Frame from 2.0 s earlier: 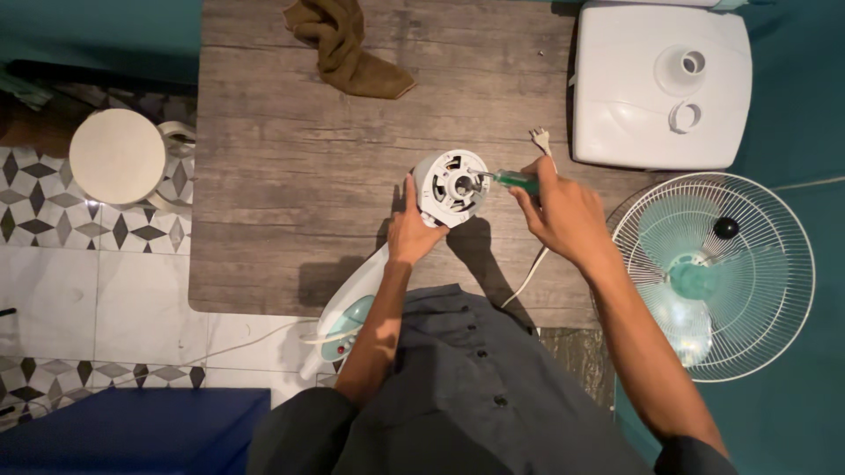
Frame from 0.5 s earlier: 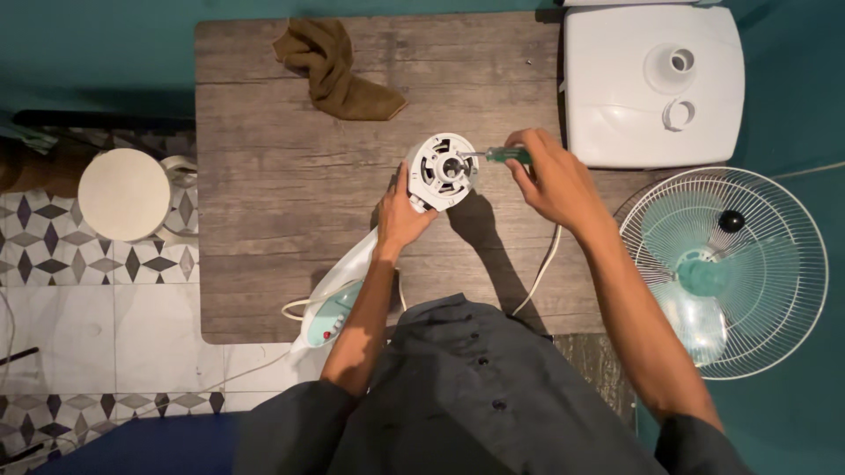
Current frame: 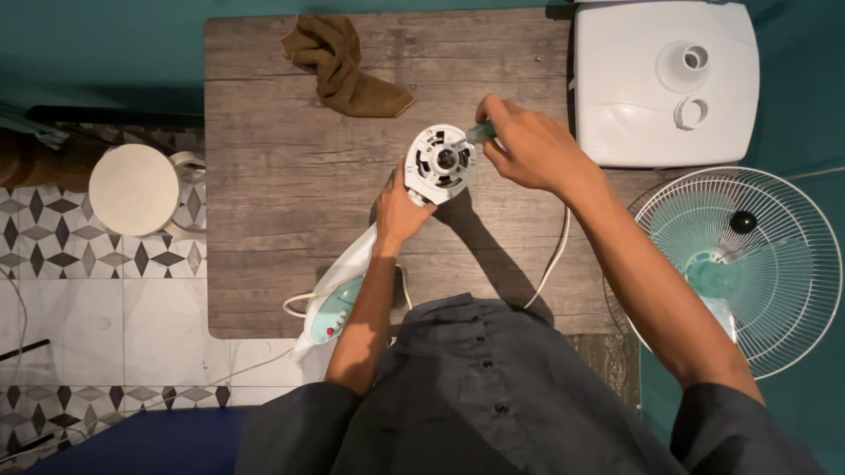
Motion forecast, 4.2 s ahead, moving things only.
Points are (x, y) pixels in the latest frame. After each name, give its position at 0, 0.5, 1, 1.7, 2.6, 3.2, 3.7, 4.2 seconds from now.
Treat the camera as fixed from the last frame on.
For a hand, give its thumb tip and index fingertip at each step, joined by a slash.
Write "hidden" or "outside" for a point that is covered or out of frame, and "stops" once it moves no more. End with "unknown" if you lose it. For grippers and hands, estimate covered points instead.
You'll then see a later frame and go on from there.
green-handled screwdriver: (475, 135) (445, 124) (439, 115) (442, 109) (436, 123) (449, 122) stops
right hand: (484, 143)/(487, 114) (453, 130)/(454, 100) (429, 101)/(453, 70) (441, 113)/(444, 81) (432, 120)/(449, 96) (445, 115)/(470, 102) (446, 108)/(476, 103) (451, 106)/(475, 93)

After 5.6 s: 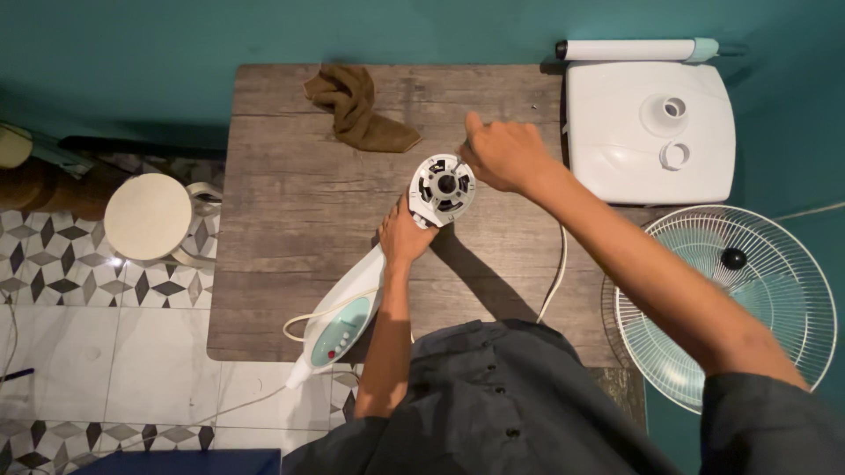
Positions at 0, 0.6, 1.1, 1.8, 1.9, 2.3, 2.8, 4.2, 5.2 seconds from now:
right hand: (462, 154)/(481, 136) (468, 148)/(492, 145) (470, 155)/(478, 140) (472, 162)/(484, 147) (463, 154)/(487, 145) (479, 161)/(472, 143) (467, 162)/(486, 143) stops

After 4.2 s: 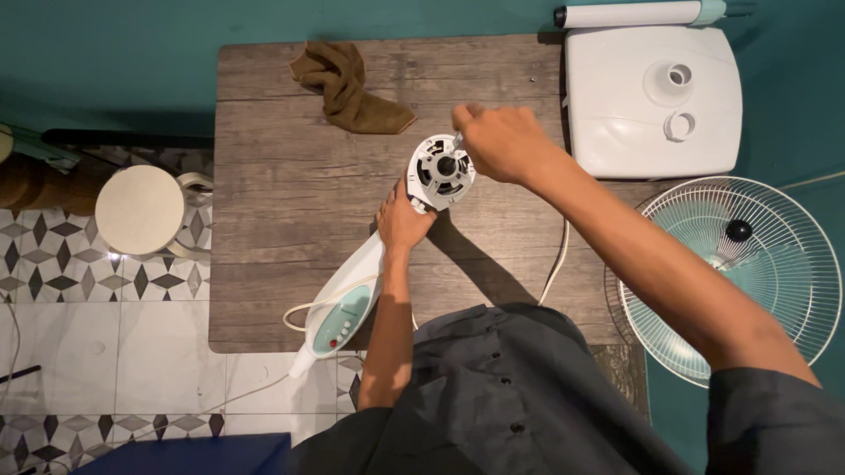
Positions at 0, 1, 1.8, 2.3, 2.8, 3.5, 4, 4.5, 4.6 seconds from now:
white fan motor head with neck and control panel: (440, 173) (440, 176) (442, 177) (442, 177) (444, 179) (443, 181) (442, 184) (445, 190) (446, 190)
green-handled screwdriver: (458, 139) (461, 144) (472, 139) (473, 141) (474, 143) (500, 97) (516, 160) (507, 167) (504, 170)
right hand: (465, 143)/(468, 123) (465, 142)/(480, 125) (476, 145)/(490, 132) (473, 143)/(489, 132) (474, 144)/(493, 135) (511, 93)/(529, 89) (530, 160)/(534, 157) (517, 184)/(524, 170) (513, 190)/(521, 177)

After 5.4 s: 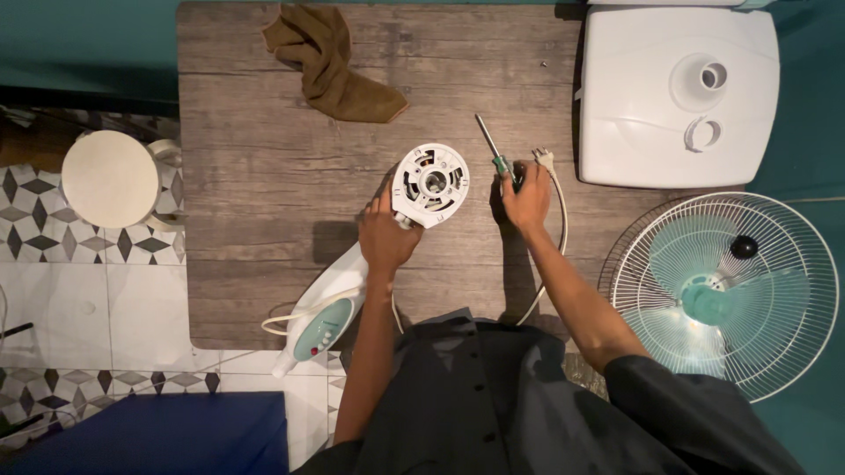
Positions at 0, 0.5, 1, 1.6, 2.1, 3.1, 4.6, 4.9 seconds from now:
small metal screw: (543, 63) (543, 63) (543, 63) (502, 90) (471, 110) (423, 162) stops
left hand: (421, 223)/(391, 177) (427, 220)/(397, 175) (434, 221)/(403, 173) (431, 217)/(399, 168) (429, 208)/(393, 164) stops
right hand: (506, 175)/(519, 163) (547, 105)/(550, 101) (541, 82)/(553, 61) (539, 89)/(543, 85) (474, 113)/(481, 107) (432, 159)/(430, 153) (433, 156)/(429, 142) (432, 154)/(431, 139)

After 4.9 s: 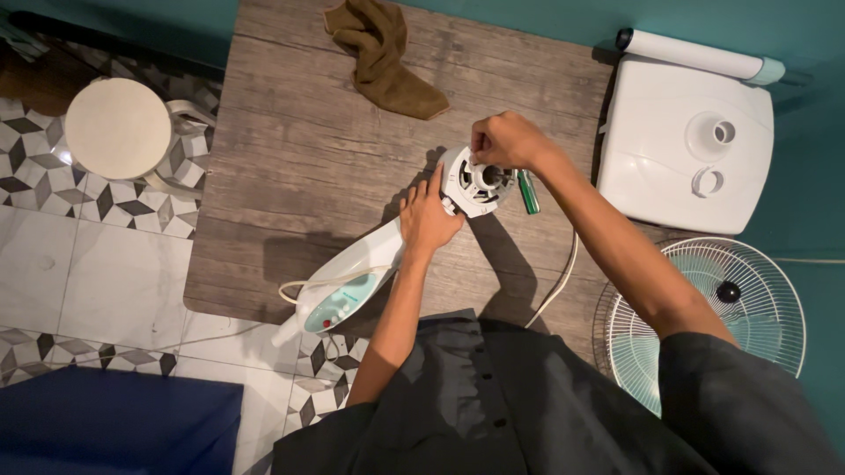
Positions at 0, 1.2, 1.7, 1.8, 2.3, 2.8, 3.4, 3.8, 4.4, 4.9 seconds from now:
left hand: (462, 215)/(437, 161) (466, 214)/(441, 160) (465, 212)/(441, 158) (464, 210)/(440, 158) (463, 208)/(437, 158) (472, 202)/(437, 144) (467, 163)/(459, 138) (469, 162)/(460, 139) (472, 162)/(460, 140) (475, 160)/(463, 142)
right hand: (478, 162)/(479, 149) (482, 162)/(482, 151) (482, 161)/(482, 149) (479, 162)/(481, 148) (474, 155)/(474, 143) (475, 156)/(474, 143) (475, 158)/(475, 145) (476, 159)/(478, 145) (493, 143)/(489, 137) (540, 194)/(550, 184)

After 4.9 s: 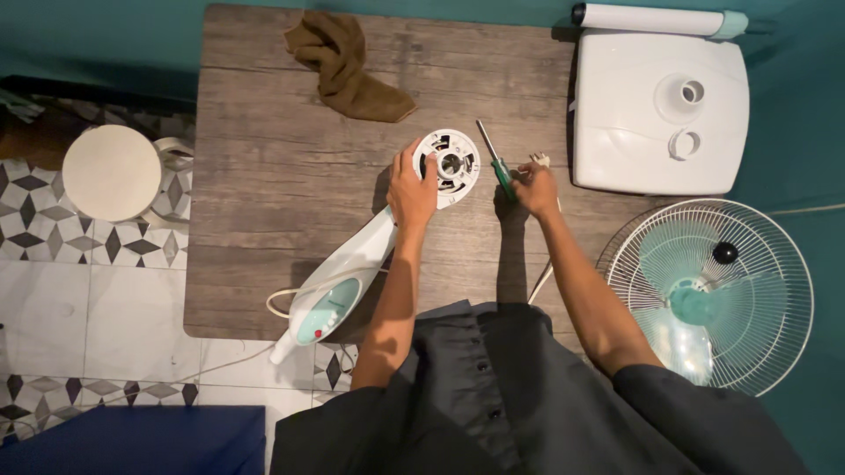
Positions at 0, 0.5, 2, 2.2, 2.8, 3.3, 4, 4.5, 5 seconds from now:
green-handled screwdriver: (498, 164) (494, 161) (472, 140) (471, 140) (470, 141) (469, 143) (465, 142) stops
right hand: (513, 181)/(522, 169) (509, 192)/(514, 178) (485, 138)/(495, 118) (483, 139)/(493, 119) (480, 139)/(492, 118) (480, 140)/(489, 119) (475, 138)/(489, 118) stops

